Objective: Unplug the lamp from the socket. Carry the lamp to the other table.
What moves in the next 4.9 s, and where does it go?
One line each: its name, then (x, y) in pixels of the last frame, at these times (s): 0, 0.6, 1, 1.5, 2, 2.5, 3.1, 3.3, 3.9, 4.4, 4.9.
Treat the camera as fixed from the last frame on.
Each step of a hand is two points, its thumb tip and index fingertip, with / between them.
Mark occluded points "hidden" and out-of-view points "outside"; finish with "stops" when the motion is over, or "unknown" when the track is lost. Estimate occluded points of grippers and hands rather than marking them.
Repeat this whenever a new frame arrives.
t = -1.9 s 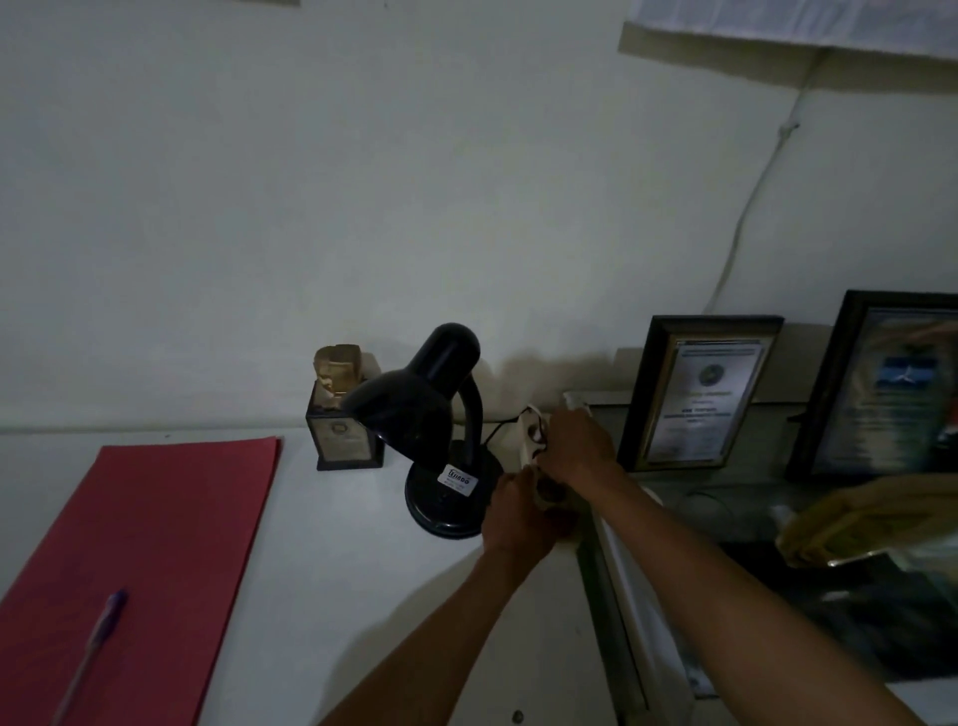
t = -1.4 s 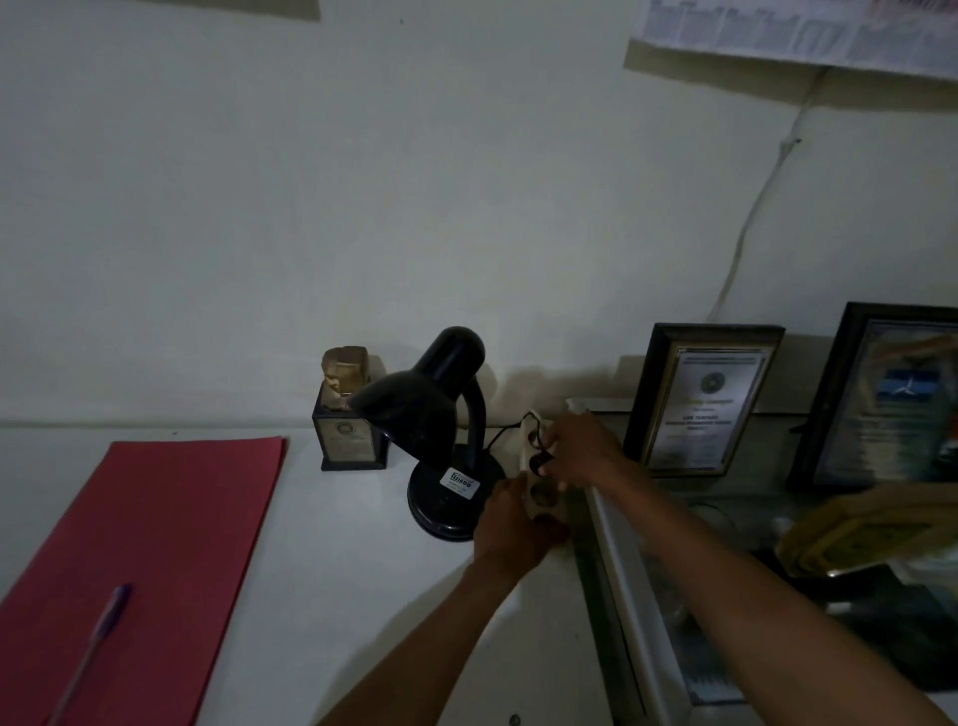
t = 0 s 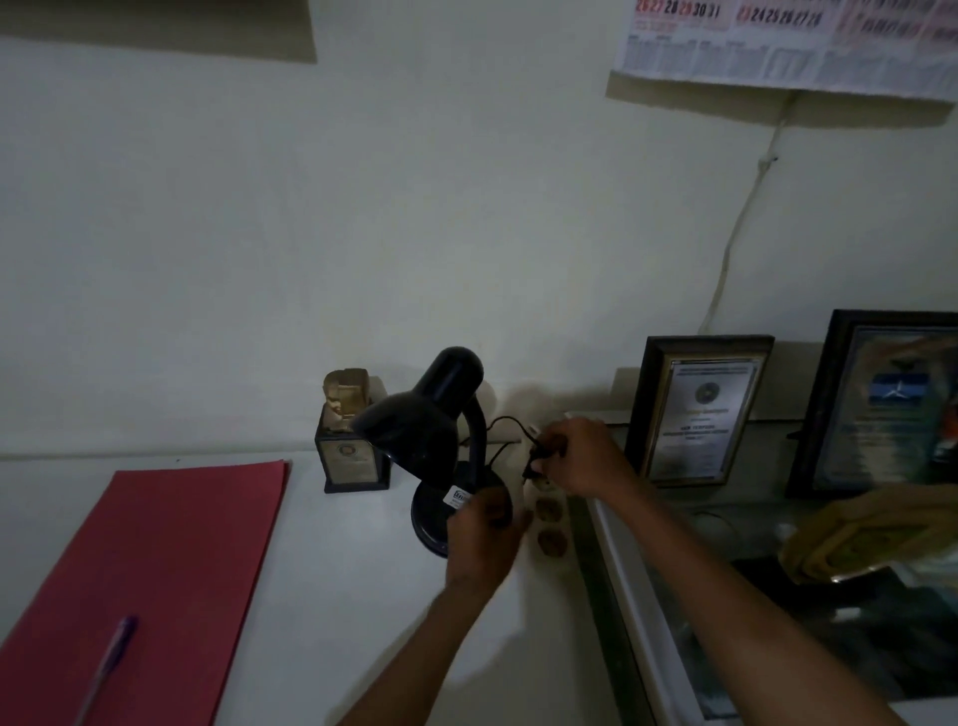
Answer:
black desk lamp: (442, 442) (442, 442) (442, 442) (436, 441) (432, 441) (430, 441) (405, 420) (391, 369) (331, 472) outside outside
black lamp plug with cord: (537, 457) (481, 509) (473, 510) (483, 509) (527, 476) (530, 510) (545, 433) (551, 414) outside outside hidden
left hand: (528, 515)/(516, 507) (484, 485)/(487, 488) (469, 494)/(473, 502) (469, 463)/(463, 465) (478, 445)/(462, 424) (486, 460)/(482, 459) (463, 458)/(461, 459) (457, 435)/(457, 422) (433, 590)/(435, 595) outside outside
right hand: (534, 464)/(539, 455) (477, 532)/(481, 514) (511, 460)/(496, 444) (501, 447)/(502, 445) (523, 402)/(516, 388) (519, 440)/(500, 421) (542, 343)/(520, 323) (555, 307)/(531, 284) (705, 625)/(679, 581) outside unknown

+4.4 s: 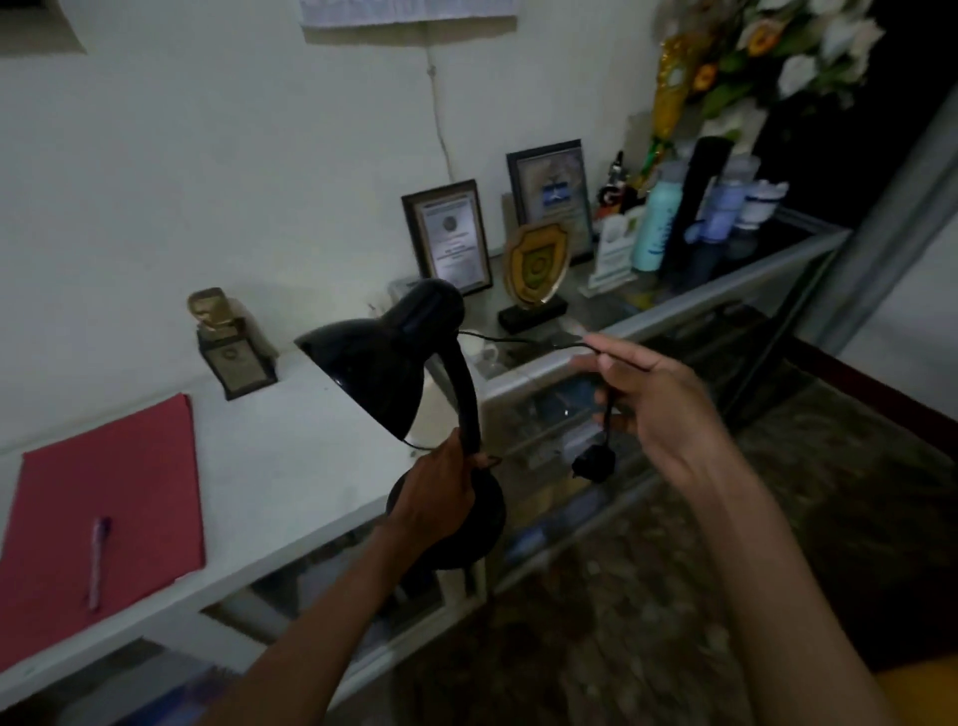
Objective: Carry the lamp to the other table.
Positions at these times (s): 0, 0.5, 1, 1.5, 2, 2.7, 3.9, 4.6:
black desk lamp: (415, 389) (686, 419) (835, 334) outside outside outside outside hidden
black lamp plug with cord: (594, 463) outside outside outside outside outside outside hidden
left hand: (470, 460)/(475, 445) (731, 507)/(733, 479) (852, 405)/(850, 376) outside outside outside outside unknown
right hand: (601, 363)/(582, 341) outside outside outside outside outside outside unknown

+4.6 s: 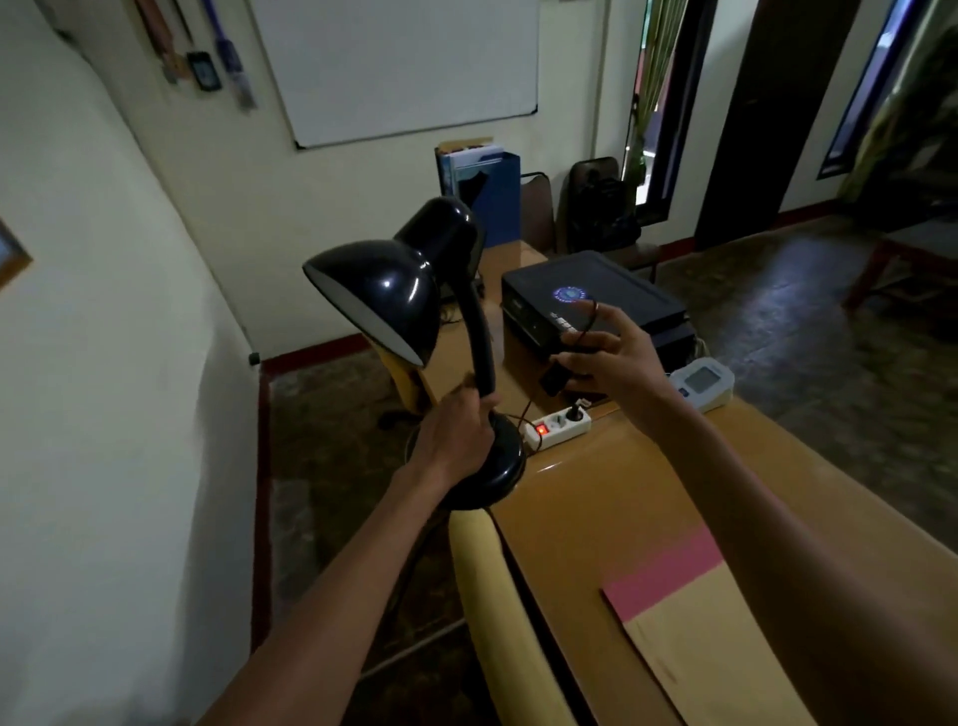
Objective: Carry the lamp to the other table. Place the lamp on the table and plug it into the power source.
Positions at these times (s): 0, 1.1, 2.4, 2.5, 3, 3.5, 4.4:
black desk lamp: (431, 322) (594, 425) (604, 450) (604, 450) (604, 450) (604, 450) (660, 447)
black lamp plug with cord: (555, 377) (619, 341) (623, 378) (620, 377) (568, 369) (522, 424) (570, 453)
left hand: (485, 399)/(496, 393) (618, 453)/(610, 448) (556, 497)/(549, 496) (552, 462)/(547, 443) (554, 310)/(557, 331) (515, 378)/(525, 375) (561, 420)/(575, 413)
right hand: (565, 360)/(576, 308) (616, 352)/(612, 324) (628, 368)/(629, 345) (624, 366)/(623, 342) (565, 358)/(551, 339) (646, 452)/(656, 418) (645, 502)/(676, 453)

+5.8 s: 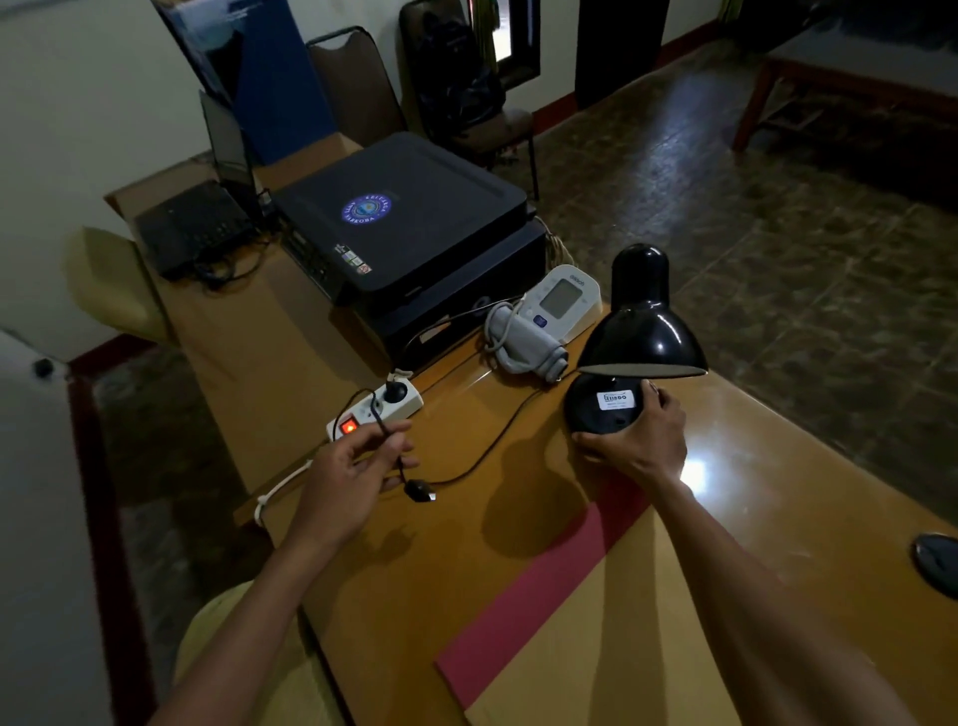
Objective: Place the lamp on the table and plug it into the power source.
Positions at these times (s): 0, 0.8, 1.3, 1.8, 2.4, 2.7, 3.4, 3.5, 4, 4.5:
black desk lamp: (632, 344) (635, 318) (640, 313) (600, 331) stops
black lamp plug with cord: (418, 489) (420, 476) (407, 479) (314, 430) (335, 393) (339, 395) (351, 398) (354, 399) (359, 402) (355, 395)
left hand: (398, 436)/(411, 426) (387, 433)/(399, 413) (373, 435)/(386, 415) (307, 380)/(330, 366) (347, 373)/(349, 366) (343, 374)/(346, 374) (368, 384)/(357, 389) (369, 386)/(358, 389) (363, 421)/(375, 397) (369, 399)/(360, 392)
right hand: (575, 436)/(644, 383) (579, 399)/(654, 357) (580, 400)/(666, 360) (357, 405)/(365, 314) (363, 313)/(368, 309) (348, 325)/(353, 327) (380, 346)/(381, 346) (386, 346)/(386, 346) (383, 338)/(382, 339) (380, 334)/(381, 334)

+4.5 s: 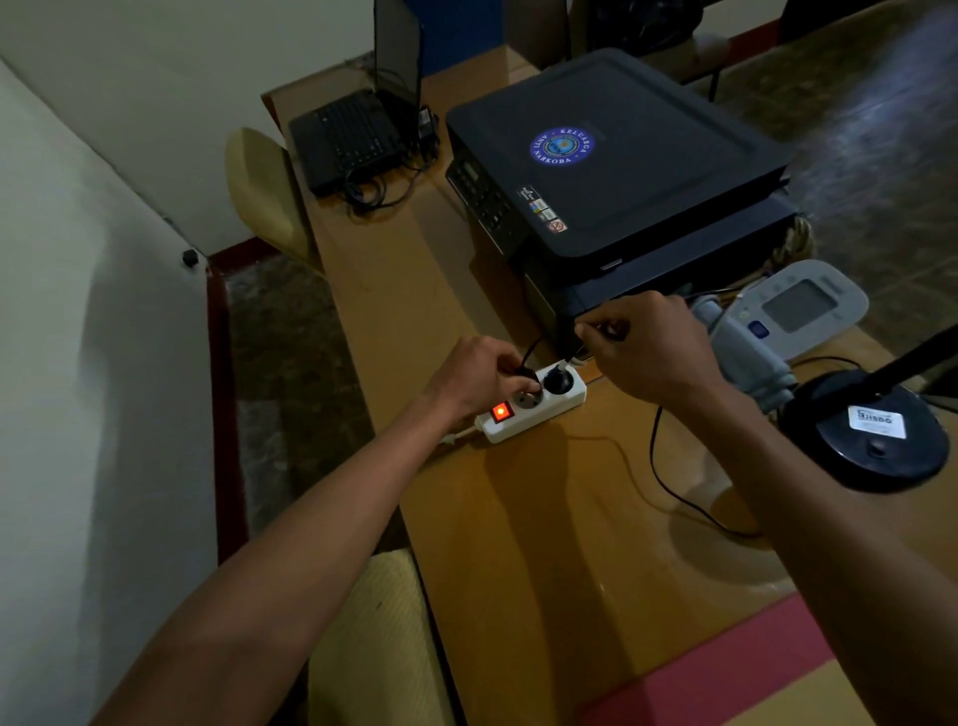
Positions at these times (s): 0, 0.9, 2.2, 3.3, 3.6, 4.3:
black lamp plug with cord: (525, 382) (532, 393) (546, 399) (582, 382) (626, 376) (566, 405)
left hand: (534, 385)/(522, 373) (527, 382)/(528, 374) (553, 334)/(557, 311) (583, 342)/(586, 335) (603, 359)/(604, 354) (663, 389)/(658, 374)
right hand: (585, 320)/(580, 317) (595, 339)/(585, 334) (653, 420)/(640, 415) (663, 404)/(661, 400) (639, 394)/(639, 390) (812, 461)/(833, 443)

